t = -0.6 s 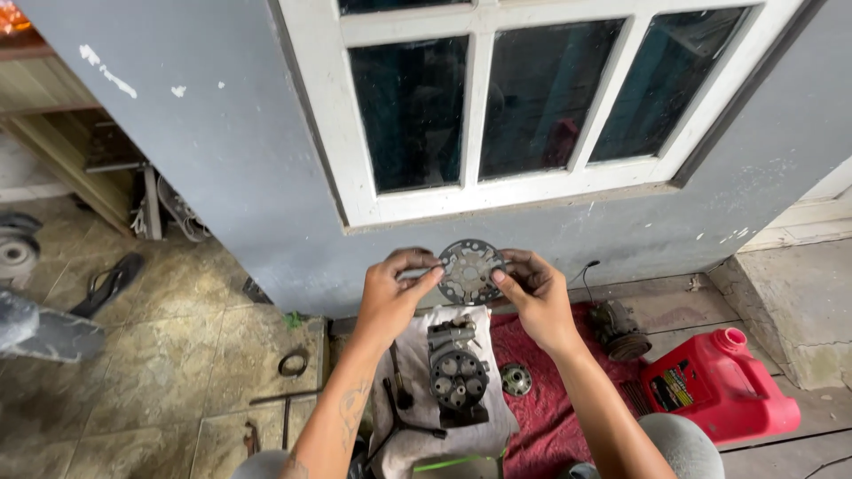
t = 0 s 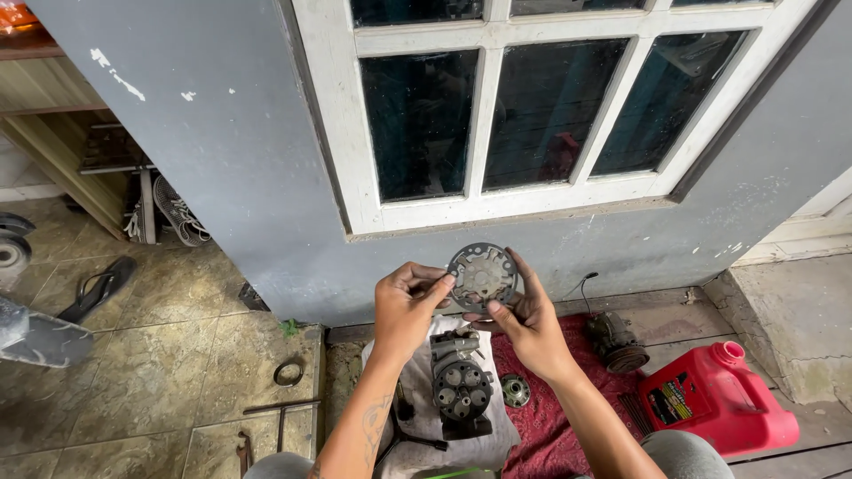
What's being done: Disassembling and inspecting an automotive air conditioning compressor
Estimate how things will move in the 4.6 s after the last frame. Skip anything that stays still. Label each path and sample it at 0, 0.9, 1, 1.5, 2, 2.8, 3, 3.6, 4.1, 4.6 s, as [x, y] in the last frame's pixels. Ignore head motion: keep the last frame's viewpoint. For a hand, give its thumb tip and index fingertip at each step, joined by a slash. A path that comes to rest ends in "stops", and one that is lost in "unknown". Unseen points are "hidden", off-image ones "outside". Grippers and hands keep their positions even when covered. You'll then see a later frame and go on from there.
round metal valve plate with black gasket: [482, 277] [484, 294] [481, 295] [475, 298] [480, 295] stops
left hand: [451, 278]/[445, 276] [452, 291]/[444, 285] [453, 285]/[447, 282] [460, 284]/[456, 279] [460, 285]/[455, 282] [437, 264]/[435, 261] [451, 276]/[456, 268] [461, 281]/[456, 278] stops
right hand: [493, 300]/[507, 249] [496, 302]/[497, 253] [495, 304]/[495, 253] [482, 309]/[486, 265] [496, 306]/[497, 261] [507, 303]/[514, 262] [501, 303]/[508, 261] [493, 307]/[499, 265] stops

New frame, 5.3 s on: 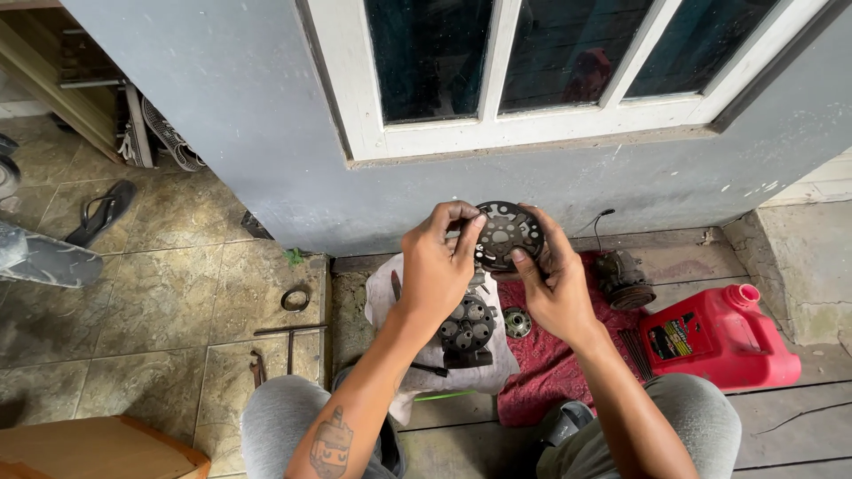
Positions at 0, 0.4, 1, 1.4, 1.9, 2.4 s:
left hand: [479, 218]/[474, 215] [485, 219]/[478, 214] [477, 217]/[464, 202] [476, 214]/[460, 190] [476, 218]/[477, 210] [474, 219]/[476, 209]
right hand: [519, 250]/[526, 206] [512, 243]/[520, 213] [509, 246]/[517, 218] stops

